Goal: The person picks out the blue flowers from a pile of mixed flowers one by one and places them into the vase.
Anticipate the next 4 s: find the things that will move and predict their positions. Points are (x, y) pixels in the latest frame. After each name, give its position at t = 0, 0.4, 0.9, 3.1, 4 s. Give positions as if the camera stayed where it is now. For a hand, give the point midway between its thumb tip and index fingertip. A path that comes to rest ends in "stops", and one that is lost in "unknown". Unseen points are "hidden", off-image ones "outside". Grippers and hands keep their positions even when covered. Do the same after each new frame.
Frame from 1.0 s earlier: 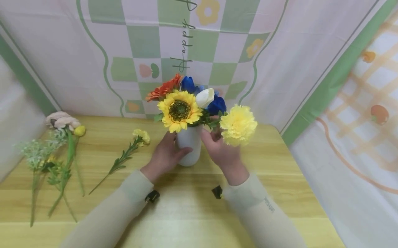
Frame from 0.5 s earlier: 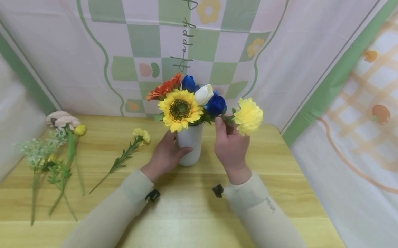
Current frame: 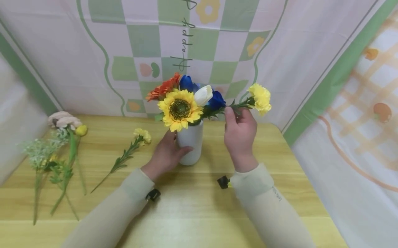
large yellow carnation: (252, 101) (254, 98) (244, 105) (245, 112) (245, 112)
yellow tulip: (72, 154) (72, 154) (72, 154) (65, 136) (90, 95)
left hand: (194, 137) (194, 135) (194, 135) (73, 154) (112, 138)
right hand: (235, 108) (236, 108) (235, 120) (247, 156) (226, 160)

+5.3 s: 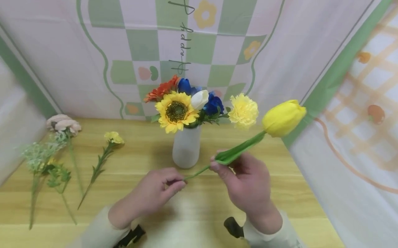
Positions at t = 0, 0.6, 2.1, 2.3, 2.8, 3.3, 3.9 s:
yellow tulip: (254, 140) (292, 148) (213, 107) (212, 100) (209, 104) (213, 102) (207, 105)
left hand: (194, 185) (182, 143) (194, 137) (194, 138) stops
right hand: (221, 160) (244, 133) (208, 121) (209, 120) (213, 114) (215, 113) (220, 136)

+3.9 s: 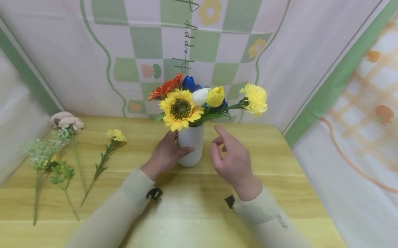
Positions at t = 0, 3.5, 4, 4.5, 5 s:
small sunflower with green sprigs: (62, 173) hidden hidden hidden (132, 139)
right hand: (224, 135) (260, 165) (263, 167) (262, 167) (246, 170)

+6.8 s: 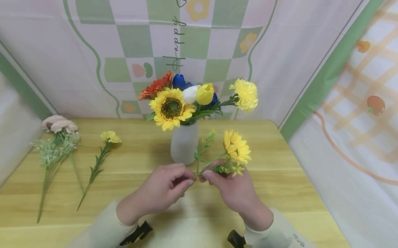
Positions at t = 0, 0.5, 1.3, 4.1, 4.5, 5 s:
small sunflower with green sprigs: (224, 155) (220, 143) (239, 144) (160, 141) (152, 124) (149, 122)
left hand: (202, 184) (204, 179) (203, 180) (179, 139) (187, 136) (184, 139)
right hand: (211, 172) (203, 174) (217, 161) (186, 130) (189, 130) (183, 129)

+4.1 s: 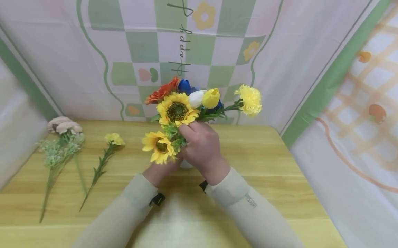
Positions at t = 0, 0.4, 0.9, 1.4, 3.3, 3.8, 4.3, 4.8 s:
small sunflower with green sprigs: (165, 143) (156, 126) (151, 124) (154, 120) stops
white baby's breath sprig: (58, 152) (58, 152) (58, 152) (58, 152) (59, 153) (52, 129) (97, 110) (181, 128)
left hand: (183, 142) (190, 139) (187, 142) (190, 138) (57, 191) (64, 173) (123, 161) (188, 183)
right hand: (190, 133) (193, 133) (188, 132) (188, 131) (267, 177) (269, 181) (256, 180) (222, 182)

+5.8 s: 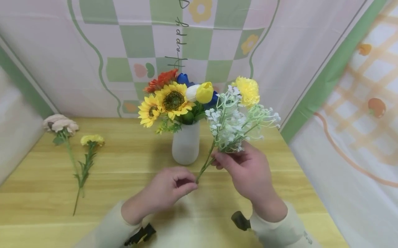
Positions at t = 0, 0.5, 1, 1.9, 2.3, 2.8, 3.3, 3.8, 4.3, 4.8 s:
white baby's breath sprig: (233, 125) hidden hidden (180, 111) (169, 113) (173, 113) (173, 116) (169, 113) stops
left hand: (206, 186) (188, 159) (187, 138) (193, 131) (191, 131) (191, 132) (190, 133) (187, 135) (190, 133) (190, 133)

